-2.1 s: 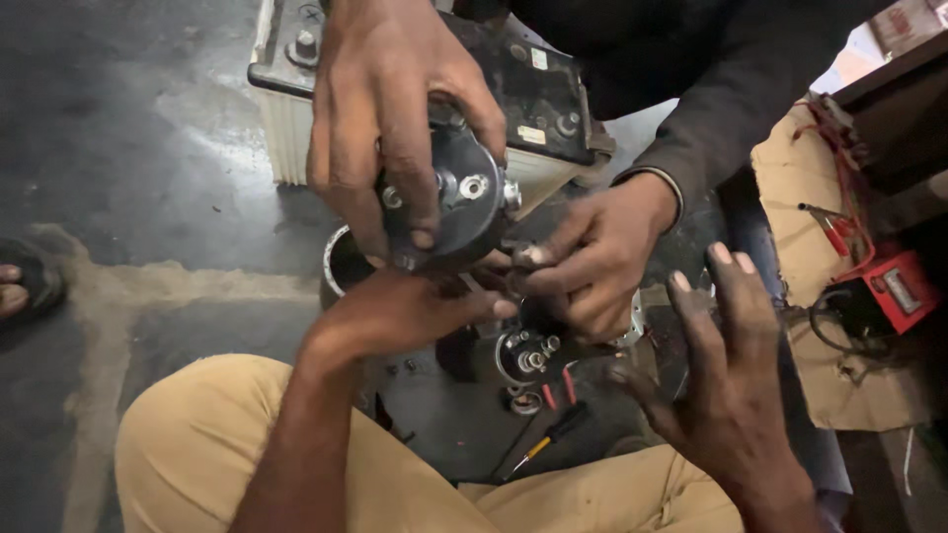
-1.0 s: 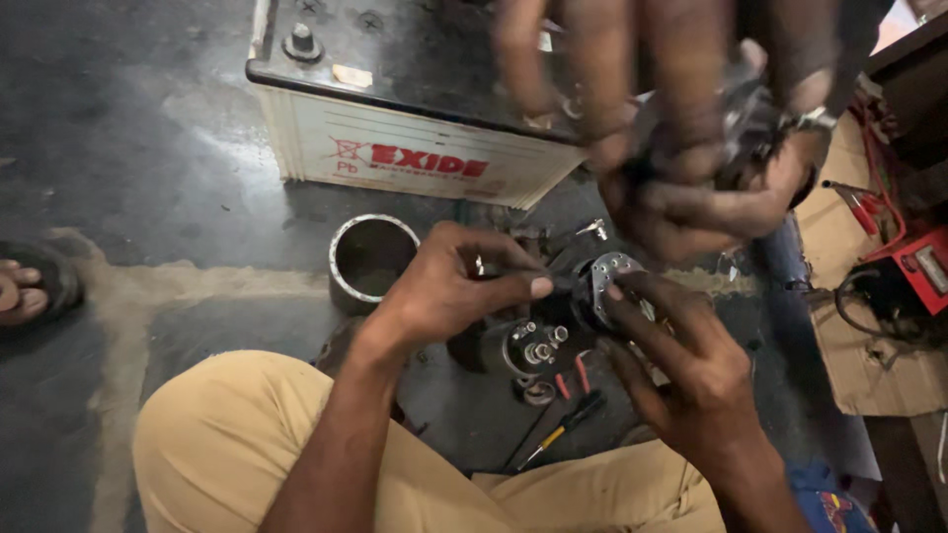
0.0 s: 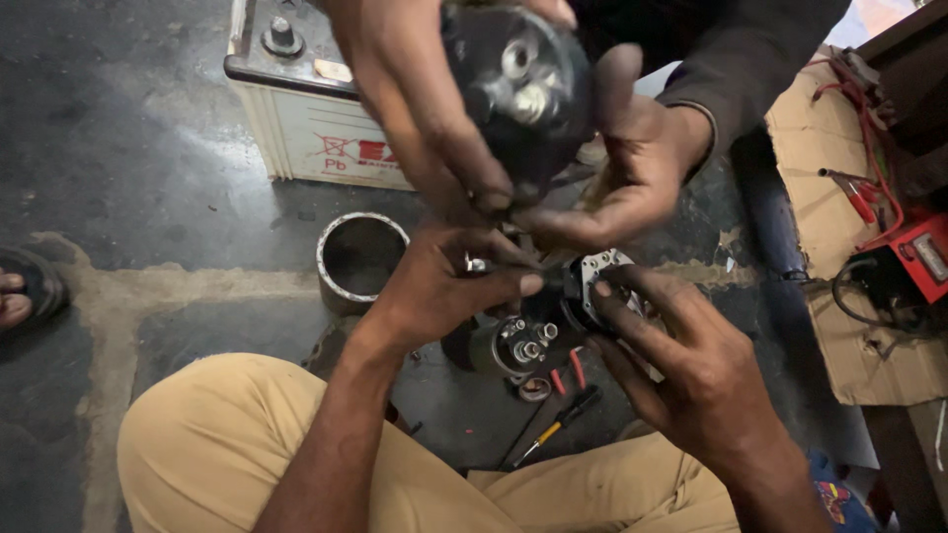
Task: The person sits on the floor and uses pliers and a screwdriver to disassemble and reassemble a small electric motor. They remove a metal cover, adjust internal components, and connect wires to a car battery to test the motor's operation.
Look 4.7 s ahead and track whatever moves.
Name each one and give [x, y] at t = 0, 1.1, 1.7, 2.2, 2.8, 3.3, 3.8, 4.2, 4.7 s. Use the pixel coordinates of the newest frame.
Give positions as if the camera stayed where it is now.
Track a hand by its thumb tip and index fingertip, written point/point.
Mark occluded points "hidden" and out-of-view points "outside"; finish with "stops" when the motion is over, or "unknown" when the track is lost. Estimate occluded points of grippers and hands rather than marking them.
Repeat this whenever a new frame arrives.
left hand: [533, 283]/[534, 270] [537, 284]/[531, 272] [525, 277]/[517, 269] [535, 274]/[538, 252] [537, 301]/[538, 268] [551, 300]/[549, 261] [554, 303]/[555, 266] [551, 302]/[554, 266] [535, 306]/[533, 270]

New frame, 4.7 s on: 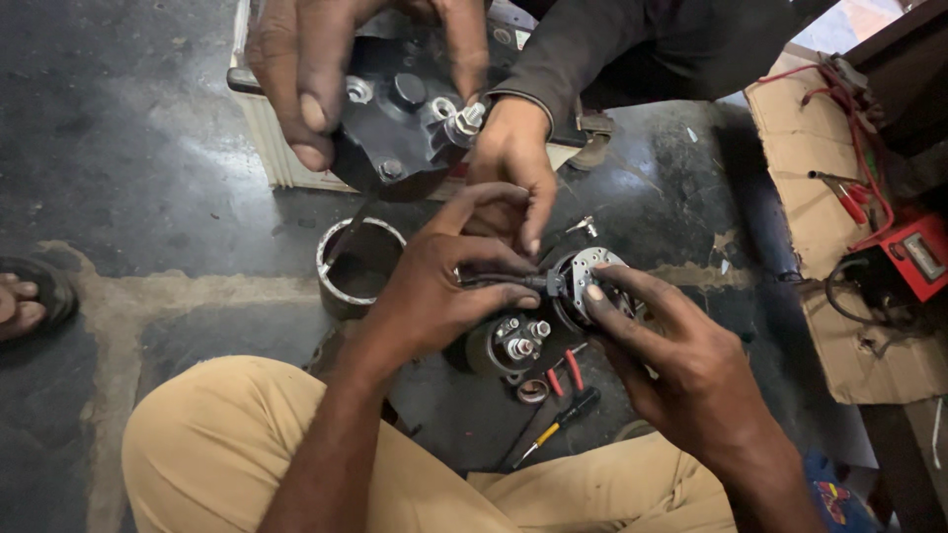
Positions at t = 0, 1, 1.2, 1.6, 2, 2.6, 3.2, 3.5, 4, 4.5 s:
left hand: [529, 307]/[527, 271] [526, 307]/[514, 275] [526, 307]/[516, 276] [528, 306]/[519, 276] [530, 306]/[520, 280] [530, 304]/[519, 276] [526, 307]/[516, 278] [532, 301]/[523, 261] [519, 321]/[510, 267] [493, 315]/[486, 279]
right hand: [605, 346]/[585, 296] [607, 347]/[583, 293] [605, 347]/[582, 293] [605, 347]/[583, 292] [605, 347]/[584, 294] [605, 347]/[584, 295] [607, 346]/[583, 294] [603, 353]/[583, 291] [620, 346]/[651, 315] [552, 355]/[566, 326]

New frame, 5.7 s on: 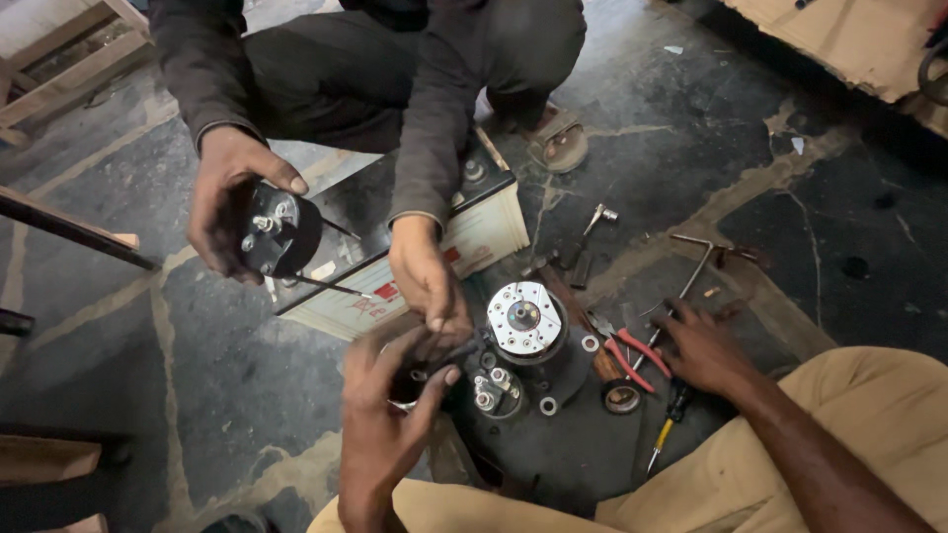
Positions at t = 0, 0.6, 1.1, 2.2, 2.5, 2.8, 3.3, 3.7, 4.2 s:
left hand: [447, 374]/[425, 335] [347, 420]/[413, 293] [370, 402]/[392, 294] [328, 352]/[323, 330] [438, 349]/[424, 344] [450, 347]/[433, 346] [464, 359]/[445, 350] [464, 353]/[445, 339] [518, 400]/[497, 341]
right hand: [655, 354]/[650, 313] [655, 354]/[650, 313] [658, 356]/[651, 314] [660, 350]/[664, 297] [663, 325]/[668, 286] [632, 355]/[637, 341] [641, 429]/[622, 408] [633, 335]/[620, 294] [622, 330]/[634, 306]

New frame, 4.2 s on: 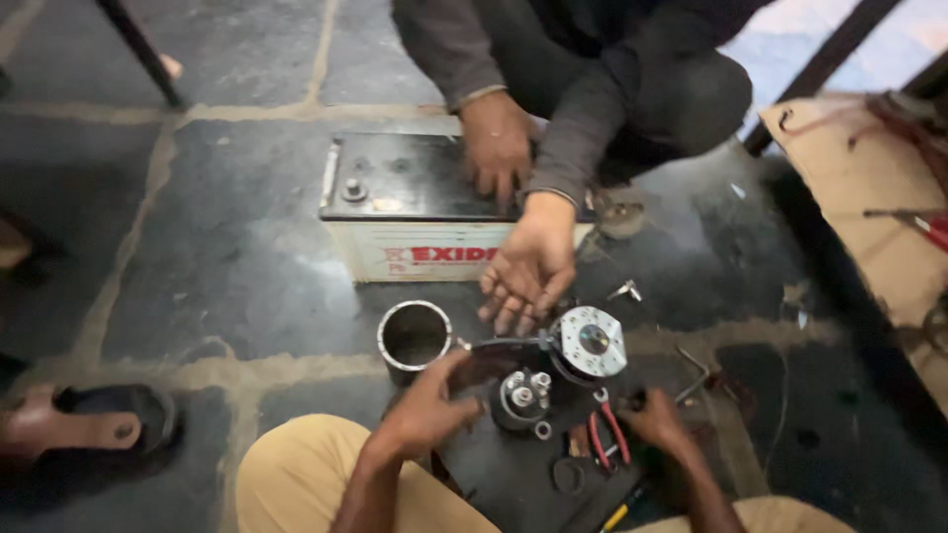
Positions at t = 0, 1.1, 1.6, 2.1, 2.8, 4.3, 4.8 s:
black starter motor with silver brush plate: [564, 370] [574, 354] [570, 357] [572, 356] [583, 358] [571, 356] [571, 356]
flat dark metal file: hidden [661, 334] [716, 371] [744, 378] [652, 344] [665, 415] [620, 425]
left hand: [495, 412]/[497, 350] [526, 370]/[558, 319] [527, 308]/[545, 278] [570, 304]/[565, 291] [569, 287]/[550, 268] [527, 370]/[505, 281] [447, 344]/[425, 273]
right hand: [596, 396]/[612, 381] [699, 365]/[709, 340] [731, 429]/[754, 385] [761, 422]/[790, 409] [663, 367]/[677, 342] [643, 397]/[663, 379] [603, 421]/[612, 407]

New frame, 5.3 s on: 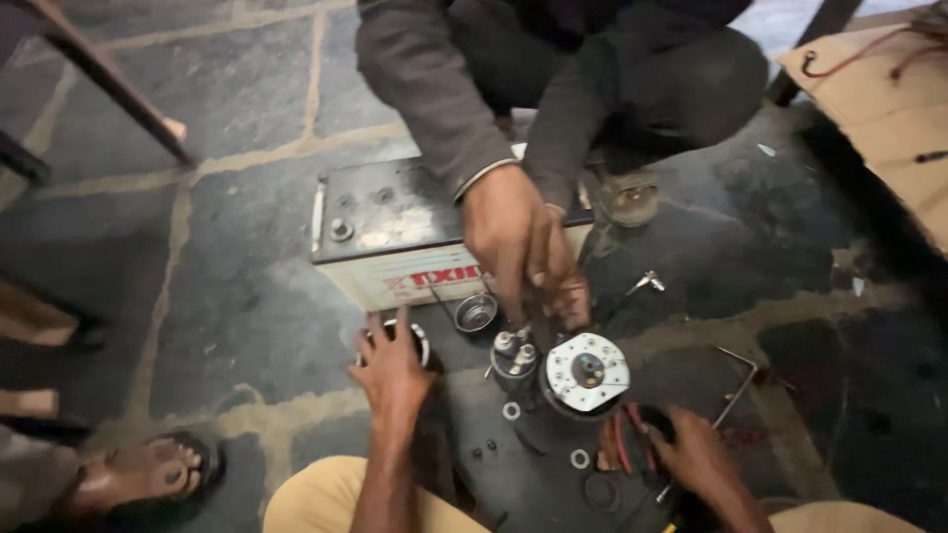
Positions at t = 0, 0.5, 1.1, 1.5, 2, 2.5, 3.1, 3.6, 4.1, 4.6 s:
left hand: [437, 380]/[403, 307] [459, 332]/[436, 306] [471, 323]/[458, 312] [564, 306]/[491, 239] [477, 206]/[435, 172] [505, 203]/[437, 197] [537, 227]/[457, 231] [543, 242]/[463, 234] [419, 275]/[368, 267] [458, 332]/[414, 316]
right hand: [639, 422]/[645, 404] [627, 421]/[634, 397] [642, 427]/[643, 402] [628, 417]/[633, 394] [597, 400]/[598, 370] [620, 415]/[619, 382] [627, 419]/[628, 398] [623, 417]/[625, 400] [625, 420]/[629, 403] [634, 431]/[637, 404]

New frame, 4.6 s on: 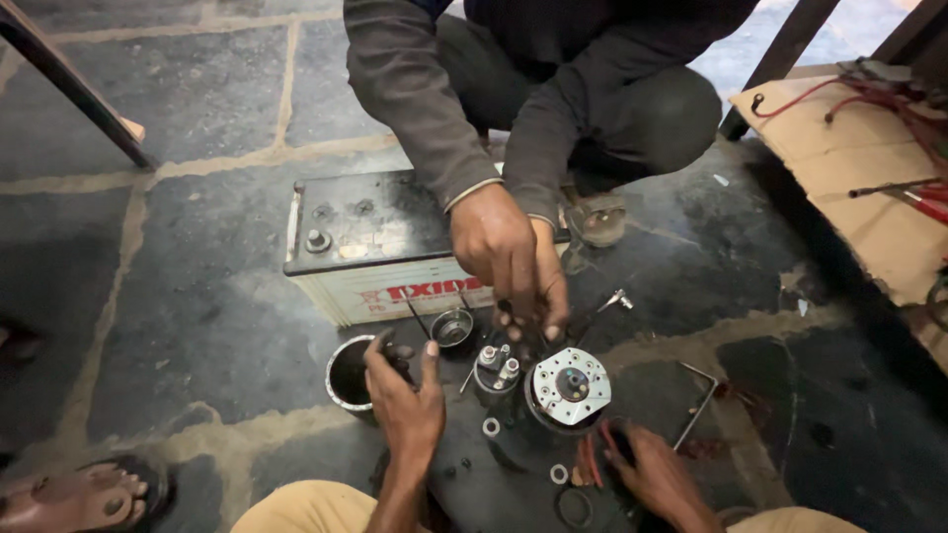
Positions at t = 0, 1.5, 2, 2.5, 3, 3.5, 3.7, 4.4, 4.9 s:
left hand: [434, 348]/[388, 332] [485, 364]/[484, 331] [507, 378]/[515, 355] [504, 306]/[517, 307] [503, 318]/[511, 307] [504, 315]/[514, 307] [504, 315]/[514, 307] [500, 341]/[478, 322] [525, 354]/[521, 339]
right hand: [603, 447]/[605, 420] [610, 447]/[627, 437] [615, 449]/[627, 436] [607, 441]/[613, 422] [612, 448]/[627, 435] [610, 444]/[625, 433] [609, 447]/[626, 434] [604, 444]/[611, 426] [599, 444]/[604, 429]

